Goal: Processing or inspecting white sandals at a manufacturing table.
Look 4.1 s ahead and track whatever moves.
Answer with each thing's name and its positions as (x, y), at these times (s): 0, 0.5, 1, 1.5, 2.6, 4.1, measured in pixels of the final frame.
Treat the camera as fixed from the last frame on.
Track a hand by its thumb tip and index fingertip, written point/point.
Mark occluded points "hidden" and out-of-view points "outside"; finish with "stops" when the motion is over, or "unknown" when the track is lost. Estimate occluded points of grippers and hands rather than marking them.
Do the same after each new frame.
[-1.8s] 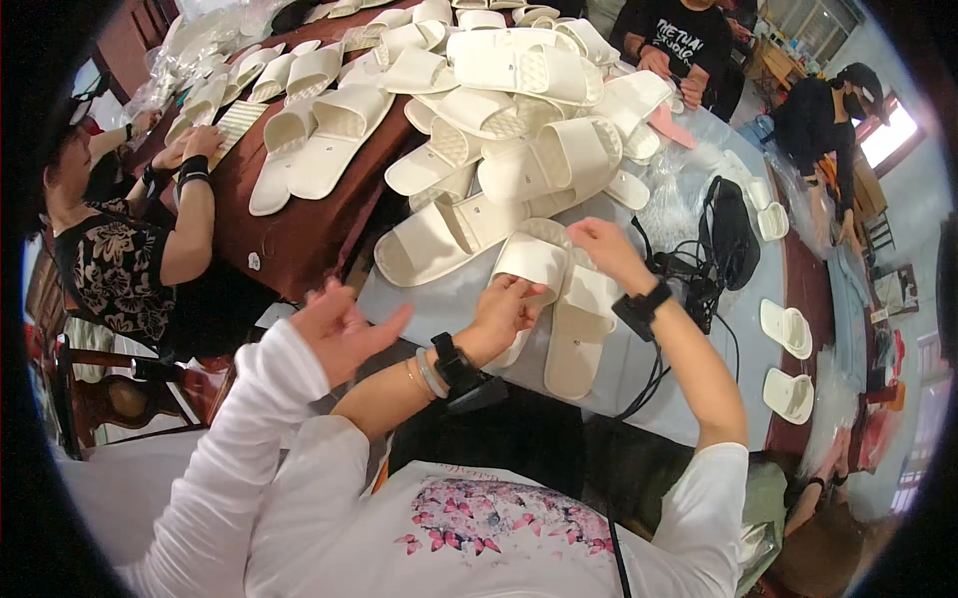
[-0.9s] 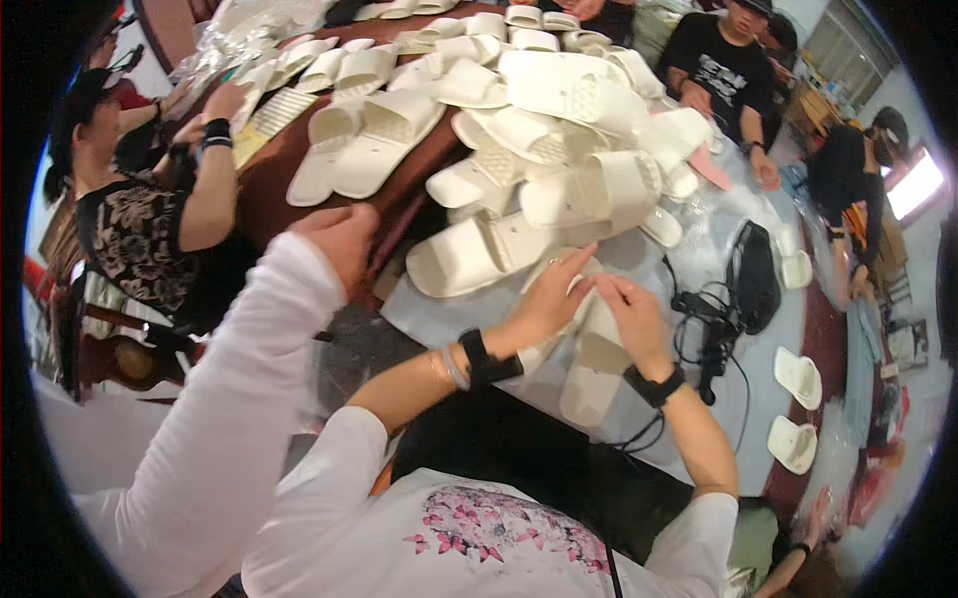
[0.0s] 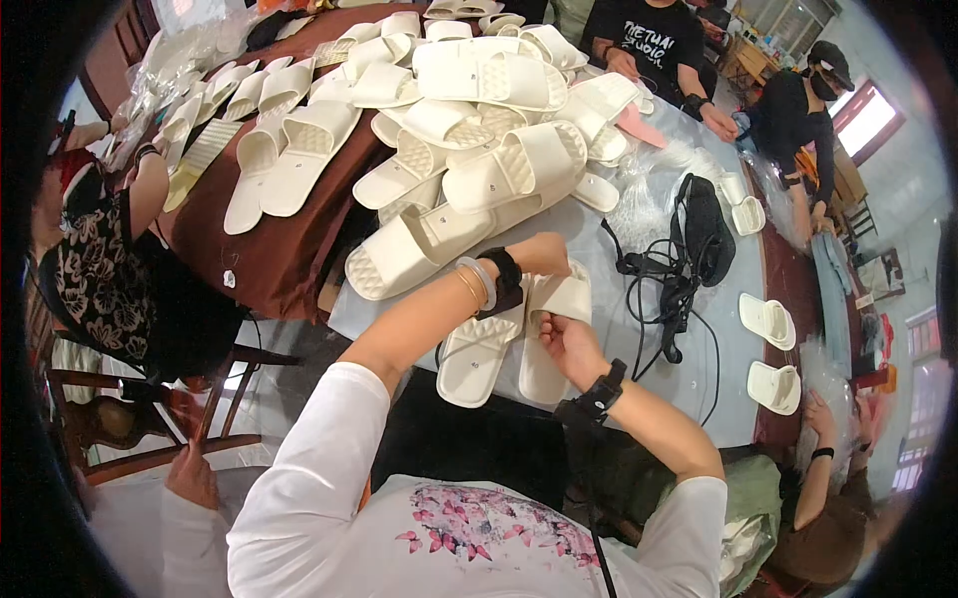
white slide sandal: (557, 321) (563, 320) (569, 325) (583, 334) stops
black wrist camera with strap and cable: (503, 284) (502, 276) (503, 278) (477, 307) (450, 353) (446, 369)
left hand: (566, 274)/(556, 269) (570, 305)/(546, 292) (567, 303)/(552, 296) (567, 256)/(563, 252) (550, 279)/(552, 278) (525, 261)/(523, 262)
right hand: (550, 316)/(543, 310) (559, 318)/(554, 312) (563, 321)/(557, 315) (608, 194)/(608, 184) (561, 275)/(558, 263) (552, 267)/(547, 260)

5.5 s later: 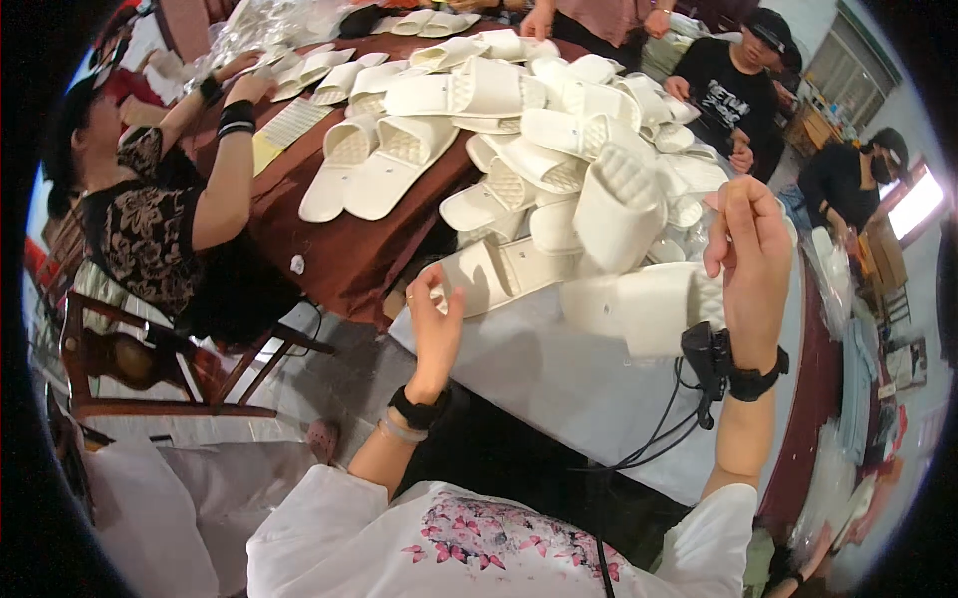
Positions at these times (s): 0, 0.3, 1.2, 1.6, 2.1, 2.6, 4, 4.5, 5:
white slide sandal: (618, 212) (640, 180) (840, 261) (828, 321) (808, 384) stops
white slide sandal: (647, 302) (673, 267) (851, 328) (794, 387) stops
white slide sandal: hidden hidden (590, 142) (554, 101) (498, 25) (462, 209) (546, 359) (546, 359) (539, 349)
white slide sandal: hidden hidden hidden hidden (641, 187) (530, 285) (591, 397) stops
black wrist camera with strap and cable: (422, 407) (452, 363) (526, 192) (510, 197) (450, 233) (456, 448) (441, 466) (399, 480) (462, 410)
left hand: (459, 290)/(442, 269) (495, 245)/(464, 212) (606, 172)/(593, 139) (581, 103)/(577, 107) (474, 73)/(485, 84) (408, 296)/(434, 263) (577, 430)/(596, 419) (487, 390)/(495, 413) (549, 342)/(555, 357)
right hand: (738, 192)/(719, 196) (773, 93)/(759, 99) (937, 227)/(935, 230) (771, 239)/(784, 216) (641, 198)/(656, 157) (573, 301)/(569, 260) (695, 410)/(704, 407) (674, 500)/(673, 501) (660, 286)/(664, 306)

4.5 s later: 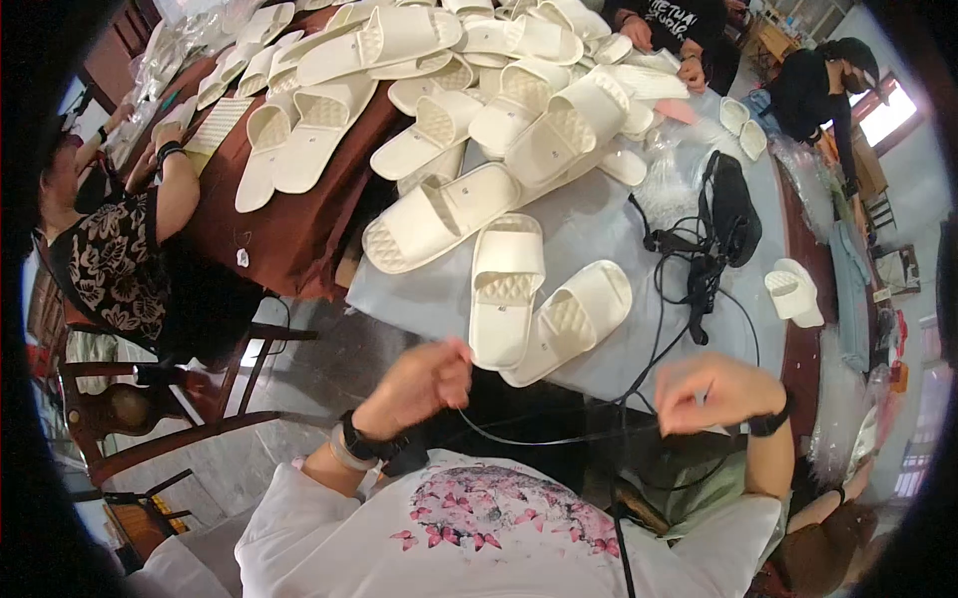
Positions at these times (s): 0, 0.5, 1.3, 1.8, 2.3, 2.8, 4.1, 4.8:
white slide sandal: (504, 290) (502, 284) (498, 285) (526, 309) stops
black wrist camera with strap and cable: (382, 448) (438, 364) (419, 401) (440, 341) (467, 354) (453, 362) (454, 375) (465, 377)
left hand: (453, 335)/(465, 358) (514, 276)/(523, 290) (501, 306)/(496, 288) (547, 264)/(544, 266) (567, 295)/(572, 284) (554, 306)/(557, 302) (551, 324)/(556, 316) (554, 320)/(553, 316)
right hand: (675, 423)/(675, 425) (618, 195)/(626, 216) (549, 214)/(550, 216) (630, 297)/(601, 295) (586, 264)/(573, 278) (673, 459)/(675, 449) (685, 363)/(689, 365) (666, 395)/(674, 382)

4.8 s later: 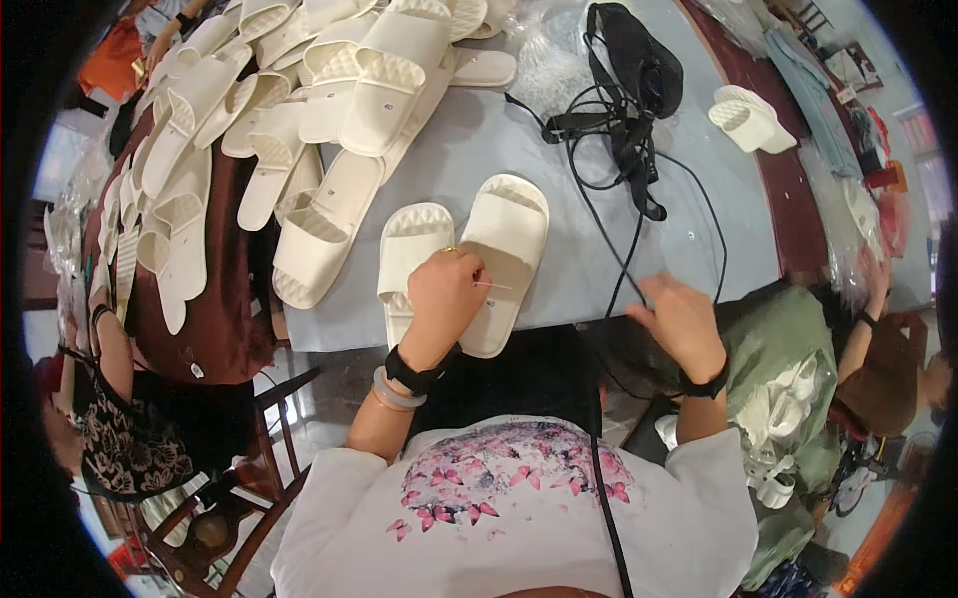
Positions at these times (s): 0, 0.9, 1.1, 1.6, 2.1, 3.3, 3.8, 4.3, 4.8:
white slide sandal: (501, 262) (500, 254) (496, 262) (493, 262) (498, 288) stops
black wrist camera with strap and cable: (419, 369) (441, 356) (427, 371) (435, 369) (390, 364) (401, 346) (408, 350) (404, 348) (371, 307)
left hand: (480, 269)/(478, 265) (497, 255)/(490, 255) (488, 268)/(479, 271) (481, 267)/(475, 267) (391, 214)/(394, 217) (436, 196)/(436, 189) (458, 204)/(455, 205) (455, 217)/(442, 223) (433, 153)/(430, 138)
right hand: (638, 297)/(642, 280) (516, 190)/(514, 184) (510, 208)/(517, 214) (505, 206)/(505, 214) (524, 175)/(516, 174) (482, 194)/(474, 188) (482, 198)/(474, 193) (474, 216)/(472, 208) (492, 177)/(495, 146)

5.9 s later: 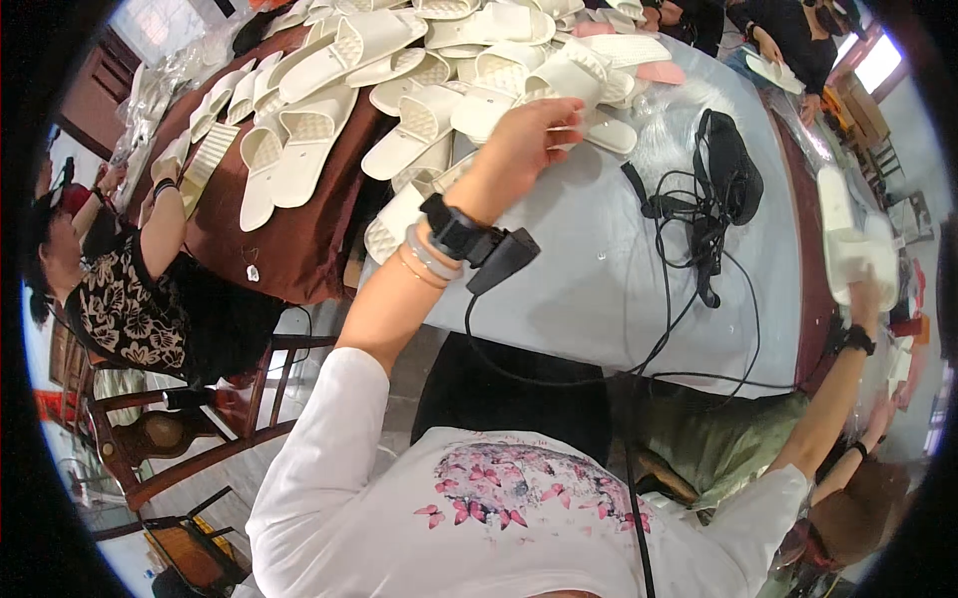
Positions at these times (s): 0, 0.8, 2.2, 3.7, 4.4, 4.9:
white slide sandal: (841, 224) (811, 260) stops
white slide sandal: (868, 266) (820, 305) stops
pair of white slide sandals: hidden hidden (743, 73) (783, 253) stops
black wrist camera with strap and cable: (484, 245) (494, 386) (413, 197) (535, 214) (552, 215) (580, 264)
left hand: (566, 105)/(580, 107) (582, 345)/(586, 333) (480, 94)/(465, 83) (596, 196)/(593, 179) (596, 169)/(611, 167) (618, 249)/(640, 230)
right hand: (855, 275)/(868, 262) (514, 373)/(515, 366) (815, 13)/outside (568, 214)/(561, 193) (590, 202)/(587, 178) (614, 235)/(613, 200)

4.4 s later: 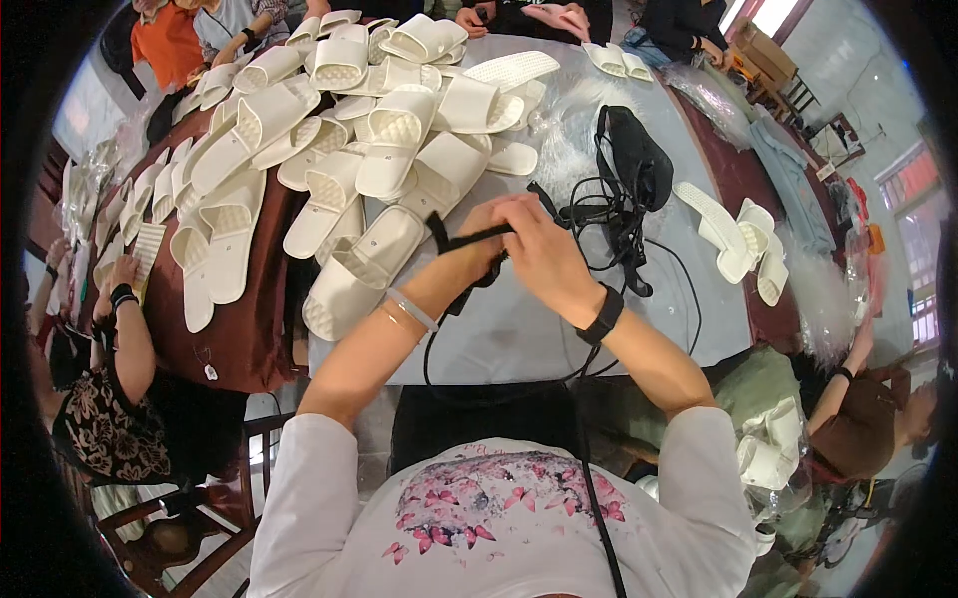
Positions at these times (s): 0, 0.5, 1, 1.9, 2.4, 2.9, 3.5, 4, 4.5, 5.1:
black wrist camera with strap and cable: (482, 254) (510, 300) (735, 177) (495, 315) (630, 396) (573, 357) (468, 284) (453, 291) (429, 303) (373, 342)
left hand: (517, 200)/(533, 193) (544, 279)/(563, 255) (502, 378)/(518, 357) (483, 336)/(484, 337) (615, 408)/(618, 382) (519, 310)/(523, 290) (403, 388)/(415, 357) (446, 324)/(447, 279) (430, 329)/(413, 269) (352, 332)/(341, 242)
right hand: (514, 236)/(506, 214) (539, 265)/(531, 233) (768, 193)/(769, 179) (584, 372)/(586, 290) (635, 401)/(638, 380) unknown

